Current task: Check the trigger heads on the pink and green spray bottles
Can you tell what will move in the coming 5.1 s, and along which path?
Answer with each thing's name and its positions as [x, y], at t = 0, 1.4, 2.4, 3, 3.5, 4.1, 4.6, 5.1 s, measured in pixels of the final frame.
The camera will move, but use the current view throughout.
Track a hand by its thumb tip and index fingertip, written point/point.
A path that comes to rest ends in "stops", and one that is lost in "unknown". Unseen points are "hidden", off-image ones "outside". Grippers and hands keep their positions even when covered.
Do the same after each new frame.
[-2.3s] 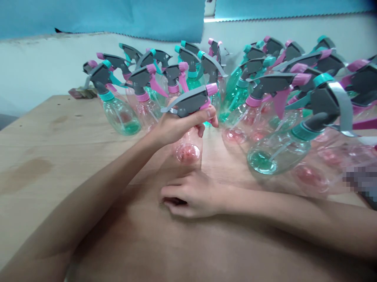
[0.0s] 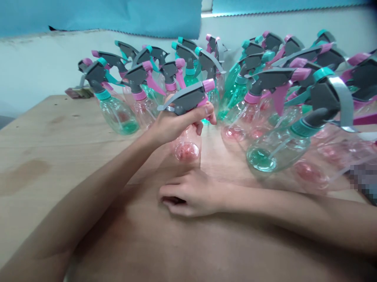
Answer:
pink spray bottle with gray trigger head: [186, 125] [187, 121] [188, 121] [187, 121] [187, 119] [192, 118] [193, 118] [187, 128]
left hand: [222, 109]/[209, 117] [217, 108]/[208, 120] [220, 107]/[211, 119] [221, 108]/[211, 118] [217, 105]/[212, 119] [216, 103]/[210, 113] [217, 106]/[209, 113] [221, 112]/[200, 126]

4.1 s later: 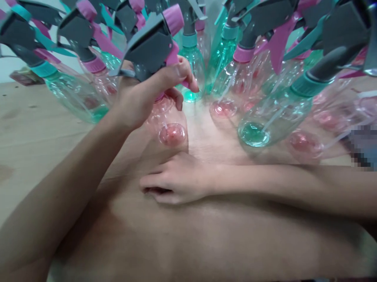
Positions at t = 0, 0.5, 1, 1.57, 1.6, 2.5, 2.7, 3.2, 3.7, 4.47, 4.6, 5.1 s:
pink spray bottle with gray trigger head: [163, 90] [162, 89] [155, 103] [153, 104] [153, 104] [152, 102] [152, 103] [154, 101] [155, 99] [156, 94] [157, 94] [161, 90]
left hand: [190, 62]/[187, 81] [191, 65]/[186, 81] [197, 73]/[173, 100] [195, 71]/[188, 93] [195, 70]/[188, 93] [200, 68]/[186, 90] [198, 65]/[183, 90] [197, 68]/[183, 89] [198, 70]/[186, 90] [199, 65]/[188, 86] [197, 67]/[188, 86] [190, 59]/[186, 90]

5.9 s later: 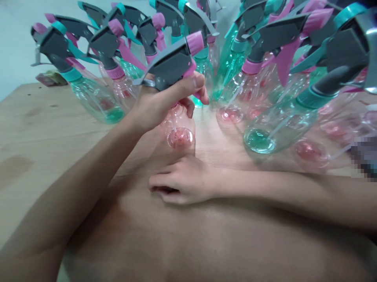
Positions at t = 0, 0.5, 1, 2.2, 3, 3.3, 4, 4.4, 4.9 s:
left hand: [198, 77]/[197, 95] [205, 76]/[202, 91] [200, 79]/[202, 92] [213, 81]/[191, 98] [210, 81]/[196, 101] [216, 78]/[200, 98] [209, 77]/[199, 97] [205, 80]/[198, 97] [205, 77]/[202, 95]

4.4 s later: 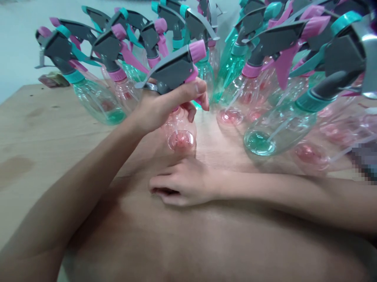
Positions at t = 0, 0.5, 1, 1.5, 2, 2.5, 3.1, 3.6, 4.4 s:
left hand: [206, 83]/[199, 99] [206, 81]/[203, 98] [210, 81]/[198, 102] [208, 87]/[190, 102] [211, 85]/[198, 103] [212, 87]/[198, 102] [209, 91]/[193, 104] [212, 88]/[191, 104] [218, 84]/[198, 101]

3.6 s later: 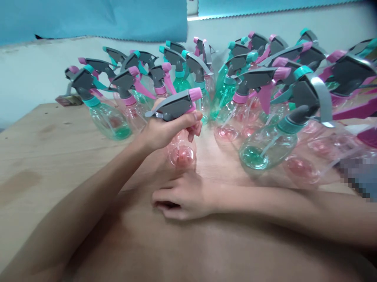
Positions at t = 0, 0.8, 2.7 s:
pink spray bottle with gray trigger head: [179, 131] [178, 129] [164, 116]
left hand: [208, 117]/[192, 127] [213, 115]/[198, 125] [150, 74]/[161, 87]

